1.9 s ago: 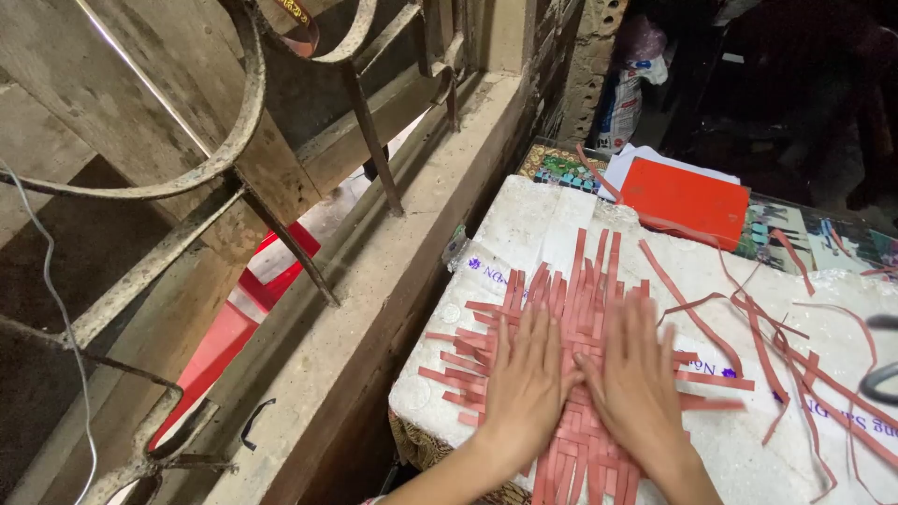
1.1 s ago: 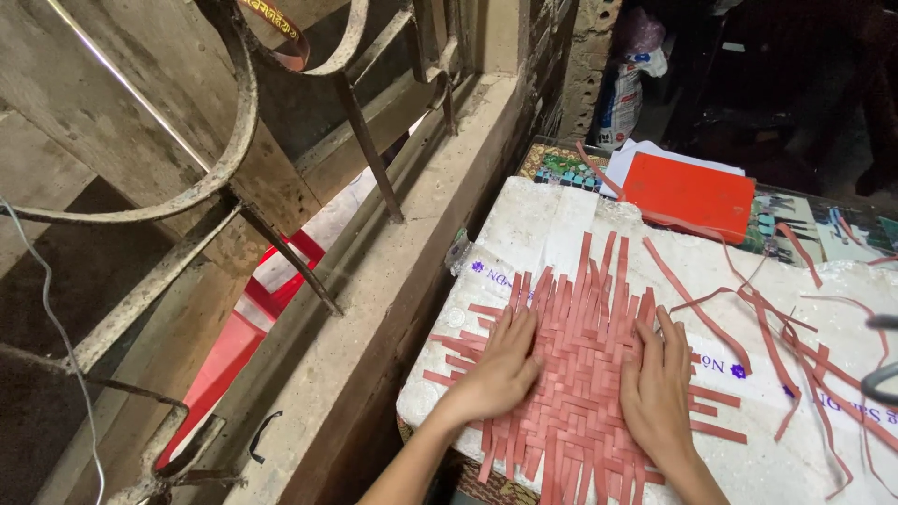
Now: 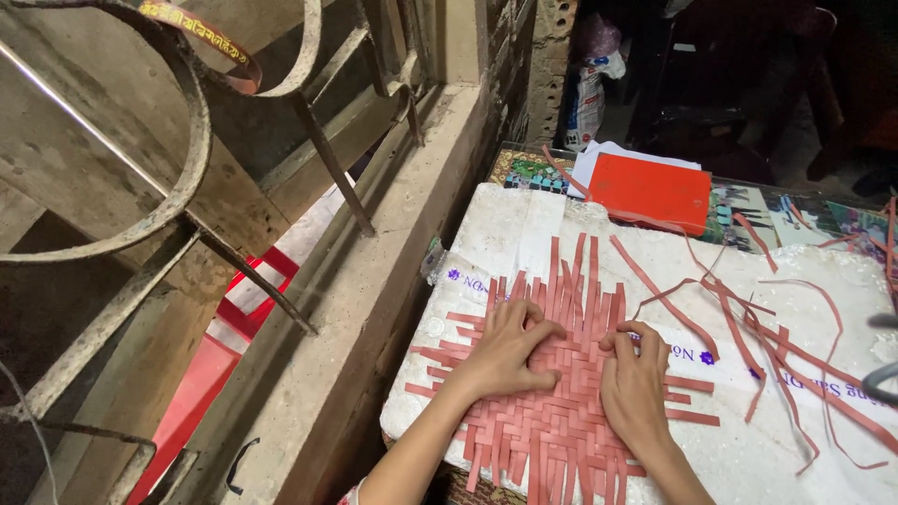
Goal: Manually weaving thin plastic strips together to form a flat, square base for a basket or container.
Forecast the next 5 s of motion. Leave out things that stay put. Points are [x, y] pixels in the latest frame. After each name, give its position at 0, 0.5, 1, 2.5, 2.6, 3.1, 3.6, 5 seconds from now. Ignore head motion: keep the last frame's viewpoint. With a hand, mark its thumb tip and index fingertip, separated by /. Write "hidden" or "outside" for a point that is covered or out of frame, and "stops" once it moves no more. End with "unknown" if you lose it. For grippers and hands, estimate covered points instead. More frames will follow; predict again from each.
left hand: [557, 378]/[562, 340] [564, 377]/[538, 306] [564, 378]/[536, 329] [573, 376]/[570, 313] [572, 375]/[570, 313] [584, 392]/[594, 323] [587, 319]/[605, 309] [589, 335]/[608, 326]
right hand: [618, 357]/[604, 350] [607, 356]/[599, 326] [599, 353]/[598, 343] [722, 298]/[704, 294] [715, 304]/[696, 302] [729, 317]/[724, 306] [727, 323]/[712, 288] unknown

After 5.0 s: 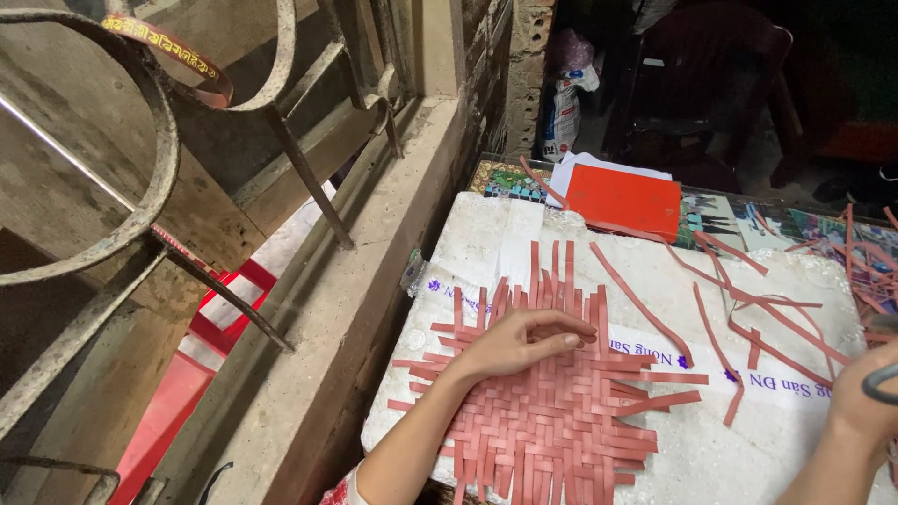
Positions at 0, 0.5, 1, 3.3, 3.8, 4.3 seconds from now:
bunch of loose pink strips: hidden hidden hidden outside outside [840, 289]
thin bent pink strip: hidden [649, 260] [672, 277] hidden hidden hidden
left hand: [575, 344]/[593, 335] [574, 342]/[591, 333] [574, 346]/[591, 337] [573, 374]/[579, 354] stops

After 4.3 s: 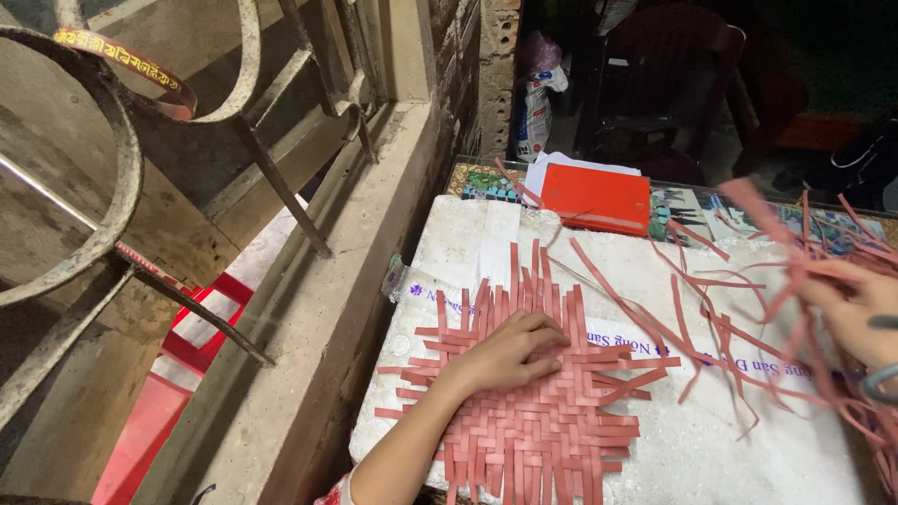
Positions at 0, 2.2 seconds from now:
bunch of loose pink strips: [797, 269] [699, 301]
left hand: [559, 364]/[567, 346] [583, 381]/[587, 353]
right hand: [796, 279]/[794, 270] [792, 300]/[769, 295]

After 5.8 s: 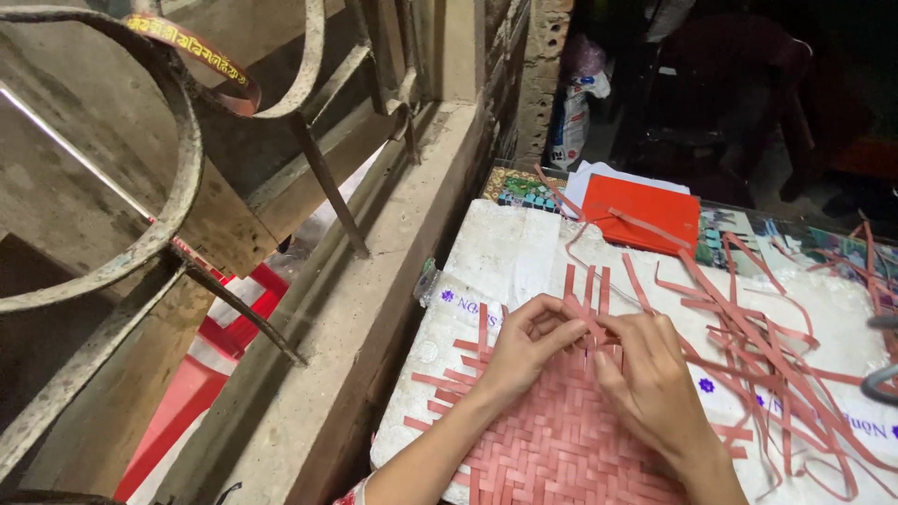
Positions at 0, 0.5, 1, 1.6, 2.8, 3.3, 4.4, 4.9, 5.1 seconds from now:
long flat pink strip: [600, 331] [613, 341] [632, 356] [638, 336] [636, 325] [560, 353] [541, 361] stops
left hand: [585, 327]/[578, 321] [592, 363]/[591, 353] [599, 349]/[602, 340] [561, 316]/[562, 311] [513, 288]/[525, 270] [500, 393]/[498, 375] [529, 444]/[484, 384] [536, 460]/[488, 386] [535, 459]/[490, 386]
right hand: [601, 349]/[600, 320] [617, 347]/[622, 348] [609, 359]/[608, 352] [647, 349]/[652, 347] [687, 386]/[691, 383] [563, 364]/[558, 386] [550, 375]/[544, 392] [544, 379]/[543, 399] [543, 379]/[543, 400]

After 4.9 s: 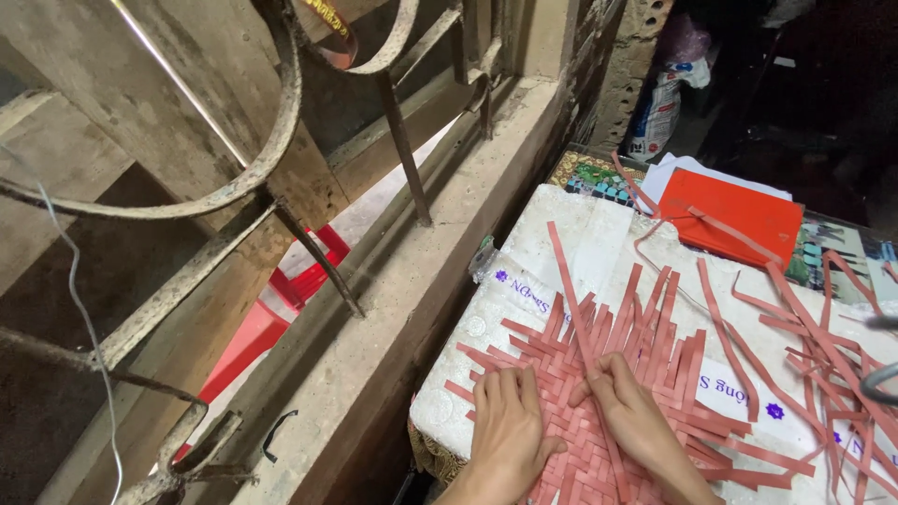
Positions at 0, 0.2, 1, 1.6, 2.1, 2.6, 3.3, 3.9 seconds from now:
long flat pink strip: [586, 351] [584, 349] [583, 353] [566, 363] [692, 332] [626, 331] [623, 340] [621, 339]
left hand: [570, 443]/[531, 362] [569, 443]/[534, 364] [597, 469]/[573, 374] [581, 450]/[577, 380] [602, 471]/[581, 381] [544, 327]/[554, 318] [573, 306]/[552, 310] [567, 320]/[555, 309]
right hand: [591, 366]/[587, 386] [590, 365]/[587, 386] [597, 385]/[604, 401] [579, 406]/[586, 409] [685, 362]/[672, 370] [648, 366]/[632, 375] [639, 365]/[629, 375] [638, 364]/[626, 375]

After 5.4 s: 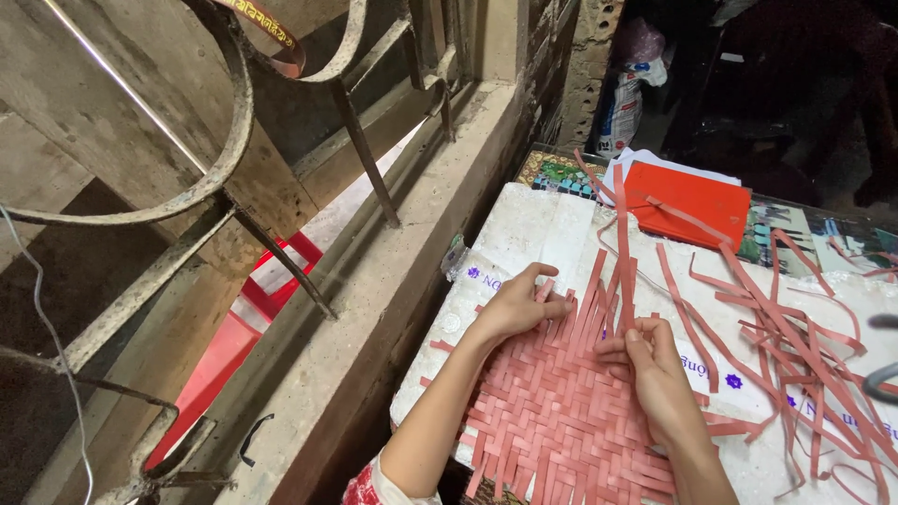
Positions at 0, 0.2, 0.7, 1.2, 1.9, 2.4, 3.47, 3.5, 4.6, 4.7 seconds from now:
long flat pink strip: [626, 295] [623, 295] [654, 292] [641, 296] [655, 295] [652, 292] [590, 318] [582, 316] [566, 325] [566, 325]
left hand: [571, 305]/[557, 276] [566, 313]/[563, 289] [556, 321]/[560, 310] [556, 318]/[566, 315] [559, 315]/[560, 315] [559, 315]/[559, 314] [554, 338]/[564, 347] [554, 337]/[563, 347] [493, 293]/[509, 301] [494, 299]/[508, 308]
right hand: [632, 329]/[625, 337] [632, 330]/[626, 336] [651, 327]/[646, 330] [643, 331]/[639, 327] [669, 327]/[661, 311] [664, 327]/[658, 309] [626, 342]/[605, 320] [627, 346]/[605, 320] [574, 357]/[585, 325] [560, 363]/[579, 324]

